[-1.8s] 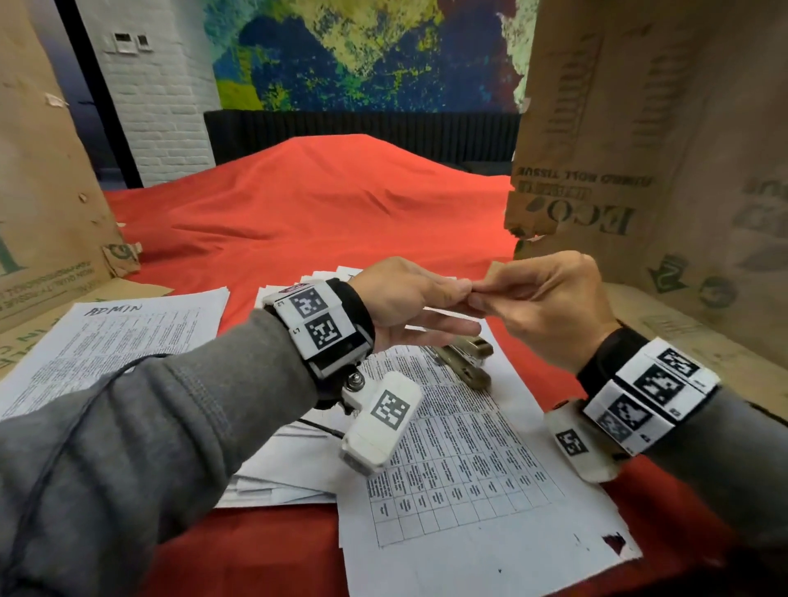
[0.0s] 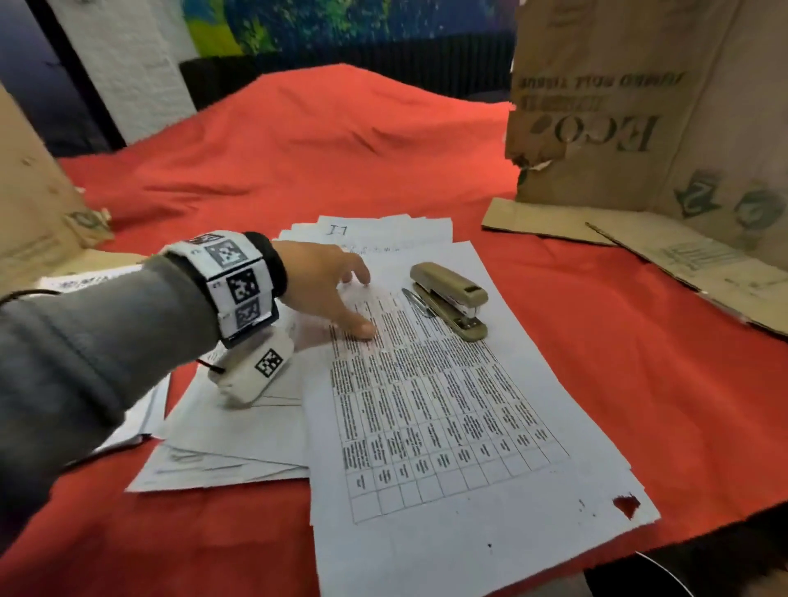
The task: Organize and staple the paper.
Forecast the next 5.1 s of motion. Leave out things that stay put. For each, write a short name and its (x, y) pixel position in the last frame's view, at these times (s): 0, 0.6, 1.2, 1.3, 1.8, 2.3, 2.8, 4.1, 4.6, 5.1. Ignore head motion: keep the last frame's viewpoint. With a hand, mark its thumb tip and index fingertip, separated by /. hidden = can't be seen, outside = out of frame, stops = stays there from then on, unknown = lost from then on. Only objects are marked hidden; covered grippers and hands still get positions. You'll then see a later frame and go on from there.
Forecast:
olive metal stapler: (448, 299) (444, 300) (534, 263) (534, 263) hidden hidden hidden outside outside outside
printed paper set with torn corner: (431, 400) (431, 400) (330, 276) (274, 197) (258, 93) (264, 89) (275, 97) (364, 194) (351, 199) (407, 220)
left hand: (377, 334)/(369, 282) (347, 330)/(341, 251) (314, 186)/(310, 175) (286, 100)/(283, 98) (273, 102)/(263, 88) (285, 98)/(274, 91) (291, 113)/(282, 154) (355, 116)/(358, 188) (348, 121)/(359, 188) (390, 147)/(388, 209)

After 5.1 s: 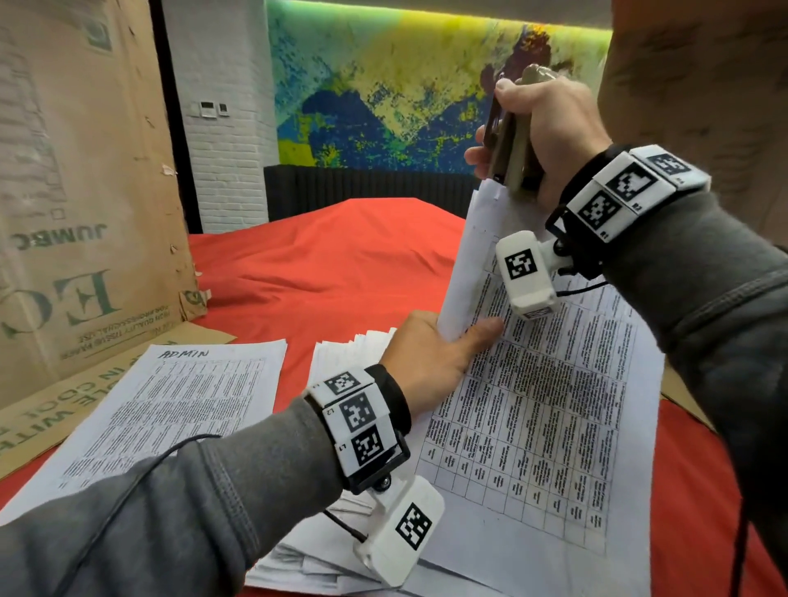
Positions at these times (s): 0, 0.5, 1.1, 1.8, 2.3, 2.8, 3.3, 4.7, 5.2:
olive metal stapler: (515, 133) (530, 168) (504, 190) (492, 192) (491, 194) (597, 388) (588, 419) (580, 418) (580, 418)
printed paper set with torn corner: (542, 388) (531, 375) (541, 401) (542, 416) (536, 418) (259, 362) (189, 415) (201, 389) (201, 389)
printed paper set marked I.T: (434, 461) (434, 461) (434, 461) (434, 461) (434, 461) (434, 461) (434, 461) (442, 427) (456, 457)
printed table sheet: hidden hidden hidden hidden hidden (438, 579) (438, 579) (438, 579) outside
left hand: (507, 314)/(487, 352) (495, 315)/(458, 349) (505, 334)/(482, 369) (501, 351)/(483, 382) (506, 342)/(483, 377) (248, 313)/(241, 328) (148, 393)/(101, 406) (389, 369)/(339, 335) (399, 355)/(381, 356)
right hand: (495, 96)/(499, 110) (511, 122)/(514, 145) (485, 142)/(492, 168) (482, 142)/(483, 169) (481, 143)/(484, 170) (564, 388)/(589, 387) (562, 401)/(583, 402) (512, 384)/(497, 370) (560, 367)/(567, 362)

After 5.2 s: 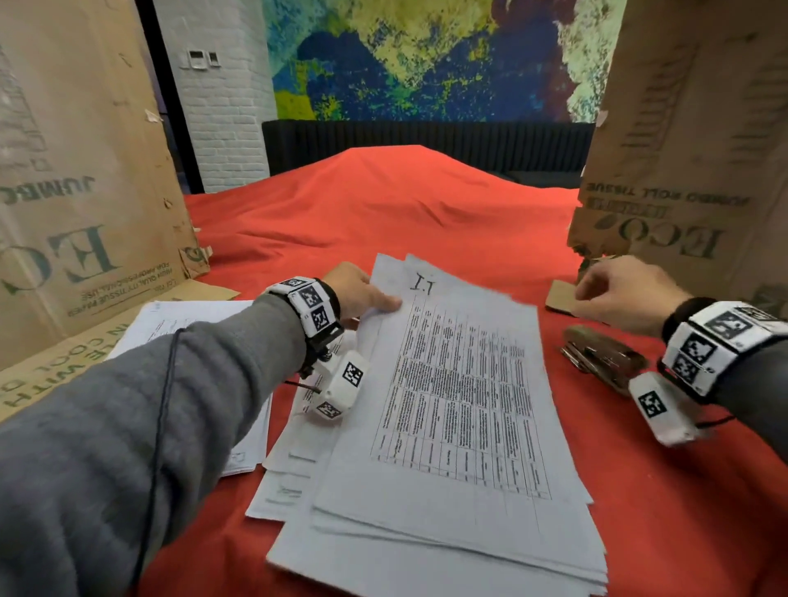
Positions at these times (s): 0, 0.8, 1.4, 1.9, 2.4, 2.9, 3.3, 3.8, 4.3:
olive metal stapler: (603, 357) (562, 315) (496, 377) (479, 368) (462, 348) (460, 367) (450, 365) (440, 359) (445, 361)
printed paper set marked I.T: (462, 400) (444, 395) (500, 435) stops
printed table sheet: (406, 560) (424, 549) (372, 483) stops
left hand: (403, 304)/(385, 306) (389, 277)/(389, 283) (432, 394)/(446, 349) (435, 399)/(449, 359) (434, 399)/(447, 359) (427, 407)/(404, 337) (426, 406)/(403, 342) (427, 404)/(398, 341) (426, 399)/(380, 349)
right hand: (571, 312)/(579, 306) (549, 294)/(556, 283) (470, 341)/(469, 337) (469, 342)/(471, 338) (454, 316)/(458, 308) (435, 342)/(435, 339) (430, 337)/(426, 334) (419, 328)/(421, 324) (420, 334)/(420, 329)

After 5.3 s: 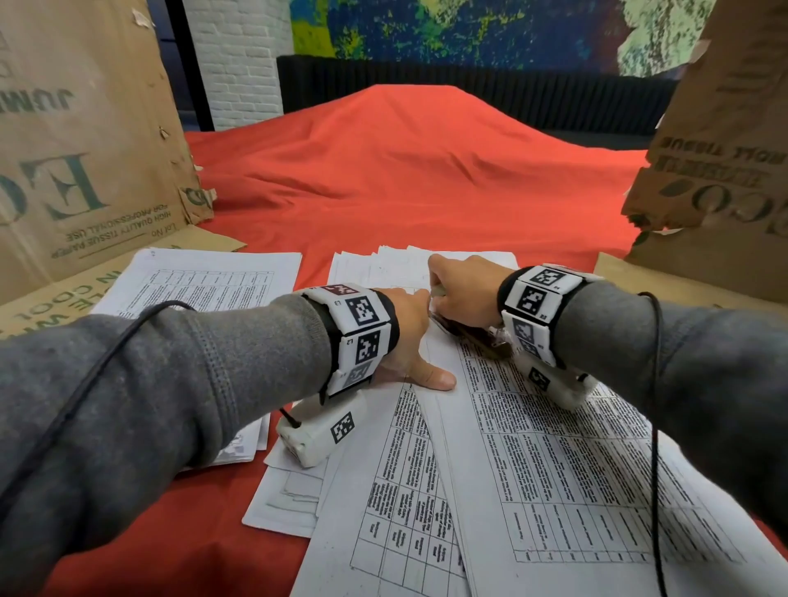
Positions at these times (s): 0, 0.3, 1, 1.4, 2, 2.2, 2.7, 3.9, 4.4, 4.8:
olive metal stapler: (473, 335) (456, 318) (469, 352) (461, 348) (459, 343) (456, 340) (452, 334) (481, 291) (535, 302) (574, 380)
left hand: (451, 384)/(416, 312) (453, 386)/(398, 314) (433, 433)/(448, 364) (427, 433)/(442, 366) (429, 434)/(443, 364) (426, 437)/(441, 366) (420, 444)/(436, 366) (456, 264)/(433, 284) (502, 262)/(487, 279) (493, 271)/(482, 282)
right hand: (436, 296)/(439, 287) (431, 282)/(437, 274) (427, 316)/(426, 312) (421, 308)/(421, 297) (415, 307)/(418, 299) (414, 304)/(418, 295) (413, 303)/(414, 292) (454, 245)/(463, 233) (508, 247)/(523, 237) (525, 341)/(522, 332)

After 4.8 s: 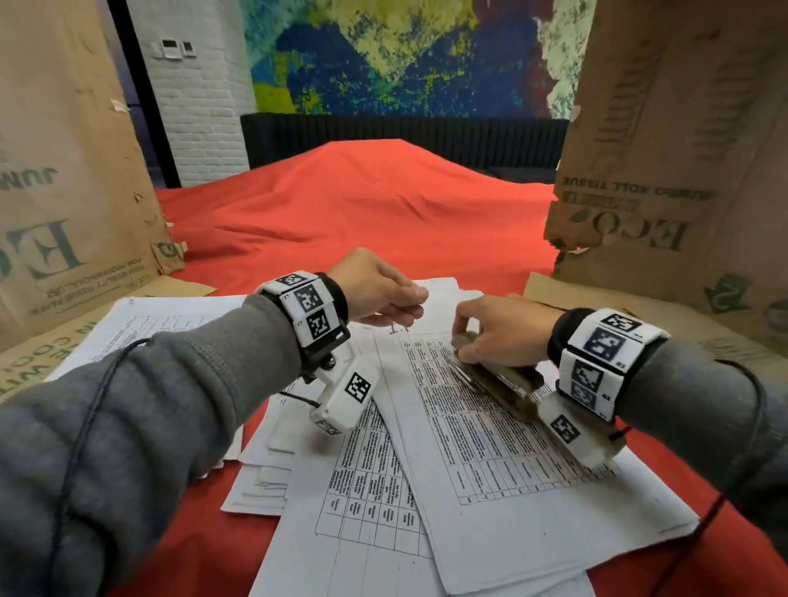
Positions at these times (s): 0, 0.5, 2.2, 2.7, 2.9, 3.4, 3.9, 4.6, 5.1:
olive metal stapler: (499, 375) (497, 385) (497, 385) (493, 382) (516, 373) (604, 358) (604, 358) (604, 358) hidden
printed paper set marked I.T: (499, 418) (499, 418) (499, 418) (499, 418) (499, 418) (485, 374) (457, 159) (437, 197) (428, 208)
left hand: (425, 292)/(419, 302) (485, 320)/(484, 336) (407, 370)/(381, 334) (401, 335)/(362, 309) (403, 329)/(346, 335) (416, 284)/(402, 266) (398, 85)/(373, 85) (398, 158)/(378, 150) (398, 176)/(384, 174)
right hand: (457, 347)/(455, 341) (488, 323)/(488, 319) unknown

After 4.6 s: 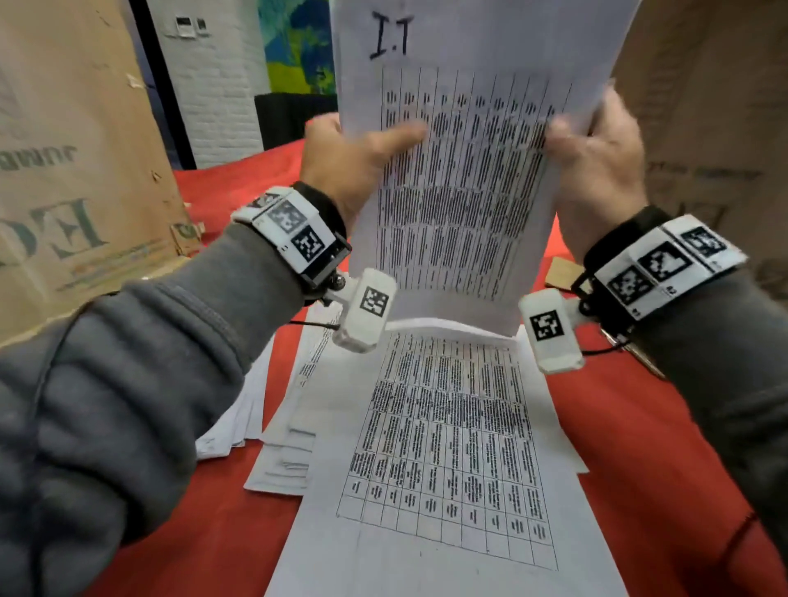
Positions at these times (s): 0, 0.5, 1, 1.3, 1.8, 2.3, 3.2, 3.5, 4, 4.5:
olive metal stapler: (640, 354) hidden hidden hidden hidden hidden (543, 155) (502, 150) (508, 162) (486, 159)
printed paper set marked I.T: (468, 172) (459, 187) (461, 183) (468, 178) (511, 178) (505, 182) (478, 378) (481, 385) (479, 381) (489, 387)
left hand: (425, 132)/(402, 124) (424, 152)/(408, 151) (424, 172)/(408, 168) (421, 132)/(410, 139) (468, 114)/(452, 115) (452, 139)/(440, 141) (460, 306)/(446, 314) (460, 303)/(438, 316) (459, 301)/(449, 301) (466, 306)/(433, 321)
right hand: (545, 125)/(548, 111) (530, 133)/(529, 129) (516, 169)/(514, 143) (523, 158)/(520, 137) (589, 130)/(585, 103) (547, 172)/(552, 145) (541, 119)/(544, 125) (488, 108)/(495, 116) (494, 121)/(501, 132) (478, 98)/(469, 134)

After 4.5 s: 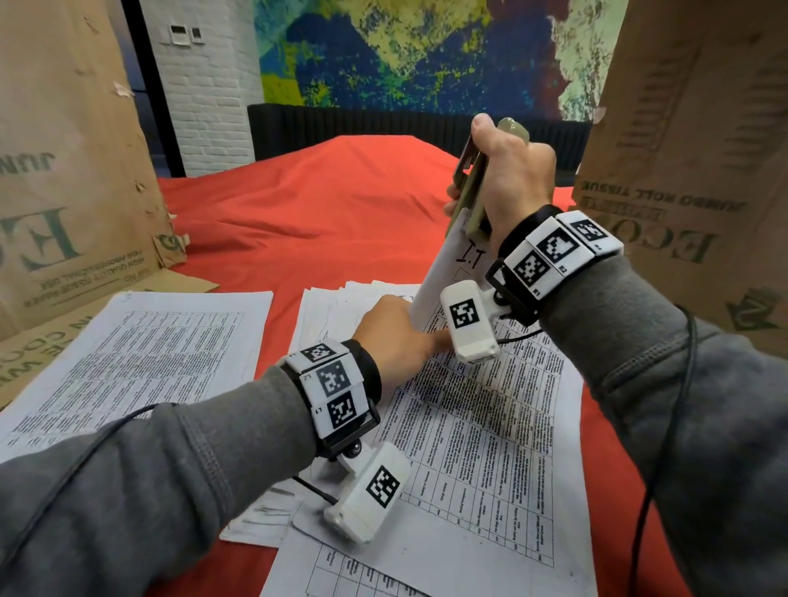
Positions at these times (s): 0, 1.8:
olive metal stapler: (480, 182) (637, 378)
printed paper set marked I.T: (480, 412) (151, 383)

